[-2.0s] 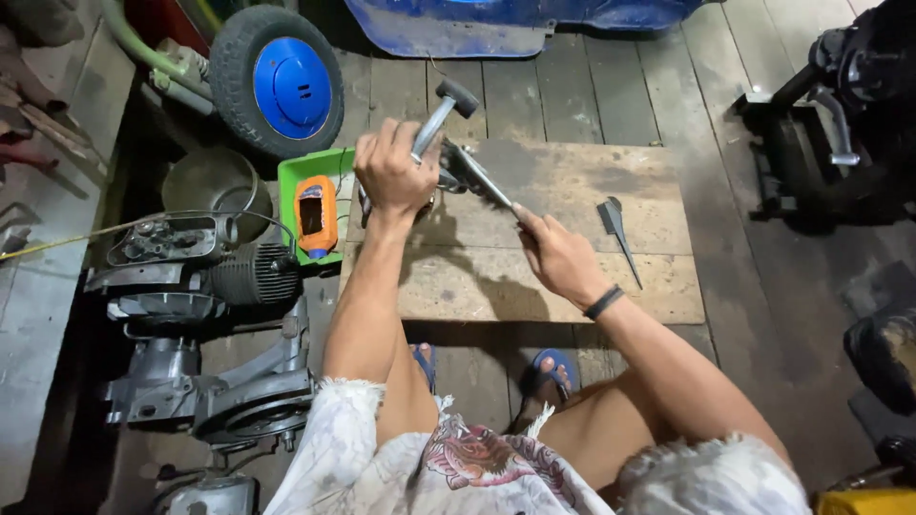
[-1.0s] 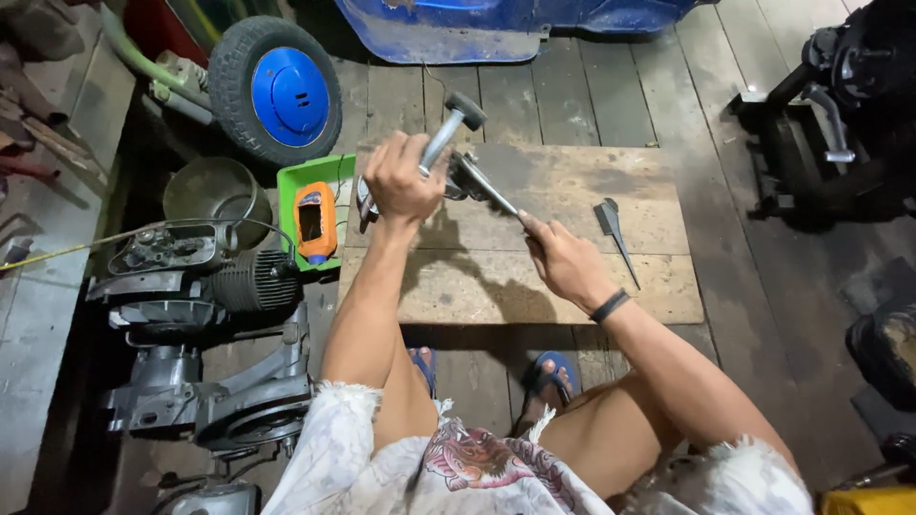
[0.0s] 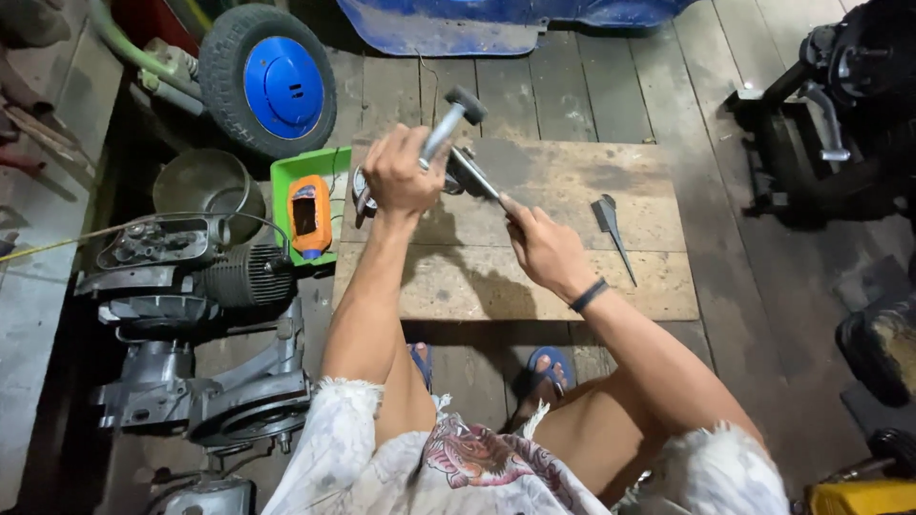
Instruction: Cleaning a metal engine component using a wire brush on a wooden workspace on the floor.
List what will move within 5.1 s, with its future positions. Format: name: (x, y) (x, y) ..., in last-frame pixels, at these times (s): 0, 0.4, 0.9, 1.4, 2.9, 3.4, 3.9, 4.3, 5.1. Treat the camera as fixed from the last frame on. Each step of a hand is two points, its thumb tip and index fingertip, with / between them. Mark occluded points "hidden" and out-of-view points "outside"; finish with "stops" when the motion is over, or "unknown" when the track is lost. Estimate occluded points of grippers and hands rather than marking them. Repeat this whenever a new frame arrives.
metal brake pedal assembly with black rubber pad: (435, 142) (432, 144) (440, 149) (462, 153) (443, 138) (437, 144) (447, 144) (460, 152) (450, 149)
wire brush with red handle: (494, 195) (493, 200) (488, 190) (489, 183) (519, 210) (513, 205) (511, 198) (514, 201) (523, 205)
left hand: (453, 142)/(429, 141) (448, 142)/(425, 143) (457, 151)/(433, 150) (467, 157)/(447, 155) (461, 148)/(433, 141) (454, 144)/(430, 144) (461, 146)/(438, 147) (472, 158)/(452, 157) (464, 151)/(446, 150)
right hand: (509, 230)/(503, 204) (509, 238)/(503, 213) (504, 226)/(497, 201) (508, 221)/(500, 194) (536, 246)/(533, 224) (528, 243)/(526, 220) (524, 231)/(517, 208) (528, 238)/(524, 212) (536, 242)/(533, 220)

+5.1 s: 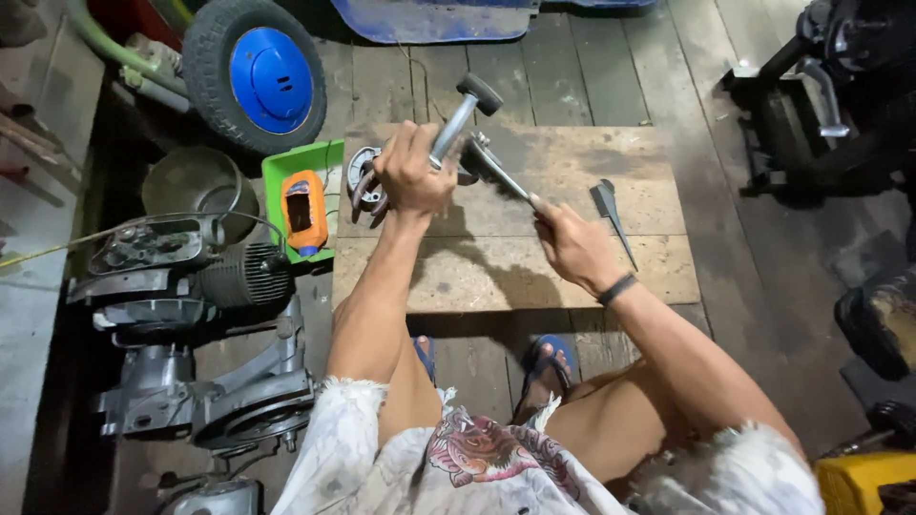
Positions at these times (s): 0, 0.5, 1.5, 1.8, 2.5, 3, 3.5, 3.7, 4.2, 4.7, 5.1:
metal brake pedal assembly with black rubber pad: (447, 137) (452, 134) (439, 130) (467, 144) (455, 139) (477, 151) (449, 133) (483, 155) (465, 140) (426, 127) (419, 148)
wire brush with red handle: (522, 193) (517, 187) (525, 199) (514, 185) (519, 193) (518, 183) (531, 199) (514, 180) (521, 184) (687, 152) (620, 125)
left hand: (461, 140)/(443, 139) (467, 135)/(445, 137) (454, 123)/(432, 127) (473, 135)/(460, 149) (472, 142)/(451, 140) (493, 152)/(471, 150) (460, 133)/(443, 130) (498, 155)/(477, 153) (478, 141)/(458, 143) (440, 124)/(417, 124) (435, 147)/(410, 146)
right hand: (537, 230)/(533, 208) (531, 224)/(529, 204) (547, 235)/(545, 214) (529, 217)/(525, 188) (532, 233)/(532, 212) (533, 221)/(532, 199) (550, 238)/(545, 216) (531, 219)/(528, 196) (534, 223)/(531, 199) (674, 190)/(689, 182) (593, 165)/(599, 170)

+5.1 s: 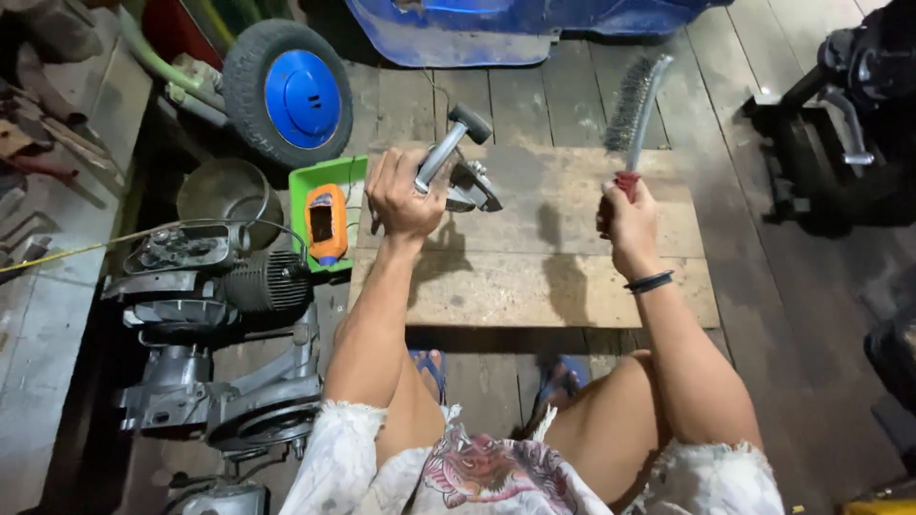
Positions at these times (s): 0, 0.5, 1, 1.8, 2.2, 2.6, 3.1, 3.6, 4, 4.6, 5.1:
metal brake pedal assembly with black rubber pad: (437, 162) (443, 187) (431, 182) (443, 180) (449, 182) stops
wire brush with red handle: (634, 146) (556, 131) (541, 142) (547, 157) stops
left hand: (452, 161)/(429, 160) (462, 189)/(437, 186) (452, 186)/(426, 183) (461, 188)/(435, 181) (465, 189)/(440, 182) stops
right hand: (607, 184)/(613, 189) (535, 170)/(540, 169) (540, 183)/(545, 184) (547, 195)/(553, 194) stops

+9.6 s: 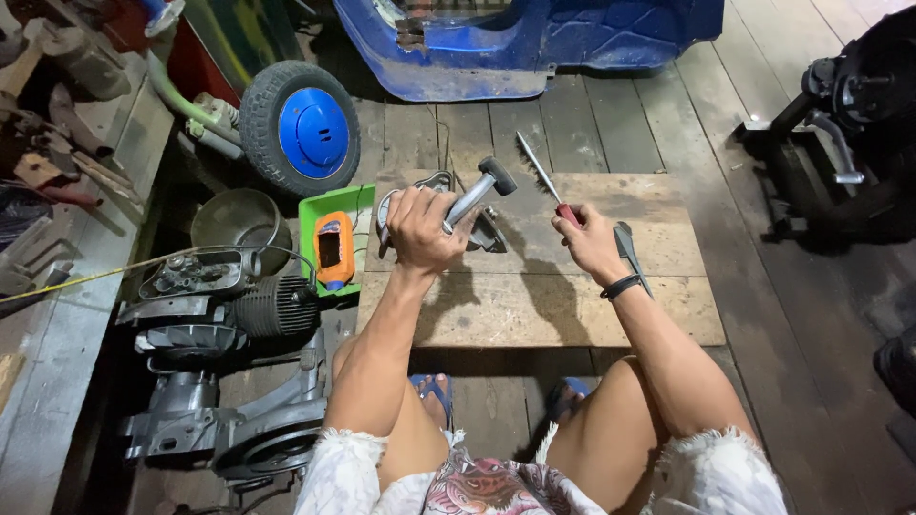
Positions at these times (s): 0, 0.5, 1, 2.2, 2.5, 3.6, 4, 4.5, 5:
metal brake pedal assembly with black rubber pad: (464, 203) (464, 204) (467, 204) (464, 192) (454, 192) (458, 182) (468, 187) (448, 185) (461, 196)
wire brush with red handle: (550, 186) (550, 187) (546, 180) (571, 188) (560, 185) (543, 230) (534, 231) (529, 241) (521, 245)
left hand: (482, 208)/(453, 205) (484, 210)/(454, 206) (483, 212)/(457, 207) (479, 191)/(460, 194) (471, 188)/(449, 190) (474, 178)/(453, 181) (489, 185)/(465, 184) (464, 186)/(437, 185) (475, 199)/(447, 197)
right hand: (554, 224)/(562, 215) (554, 223)/(560, 216) (552, 217)/(563, 206) (580, 223)/(589, 211) (569, 220)/(578, 209) (570, 254)/(572, 244) (556, 244)/(557, 253) (551, 256)/(548, 268) (543, 260)/(542, 275)

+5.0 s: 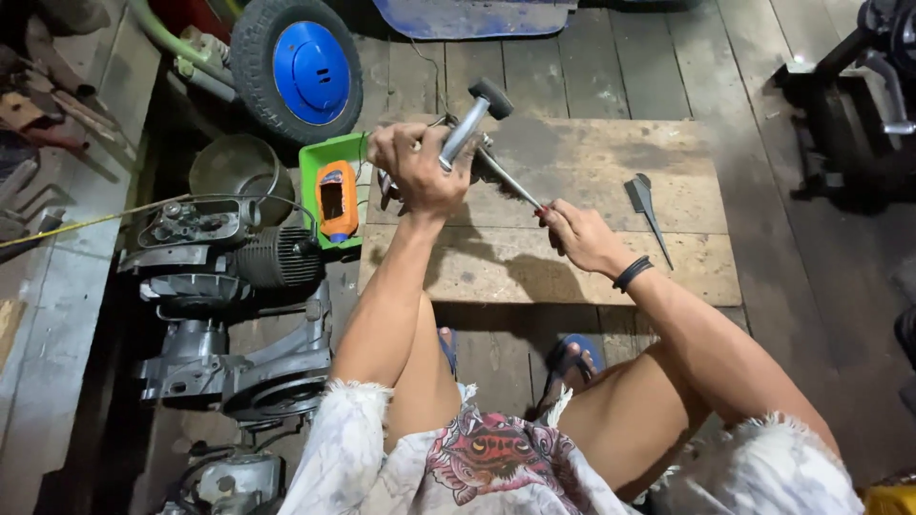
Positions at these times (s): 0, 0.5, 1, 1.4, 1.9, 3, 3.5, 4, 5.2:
metal brake pedal assembly with black rubber pad: (459, 139) (461, 136) (477, 140) (484, 139) (455, 131) (481, 138) (497, 151) (479, 141) (469, 136)
wire brush with red handle: (525, 195) (518, 187) (505, 173) (506, 173) (521, 190) stops
left hand: (474, 141)/(444, 139) (480, 137)/(448, 142) (494, 144)/(463, 143) (502, 140)/(470, 141) (470, 132)/(442, 135) (494, 140)/(465, 142) (504, 152)/(485, 156) (483, 138)/(464, 143) (480, 130)/(459, 136)
right hand: (548, 212)/(547, 228) (536, 202)/(541, 221) (527, 189)/(531, 205) (523, 191)/(531, 202) (537, 210)/(545, 221) (537, 204)/(546, 215) (527, 203)/(535, 212) (535, 208)/(544, 219) (525, 216)/(536, 209)

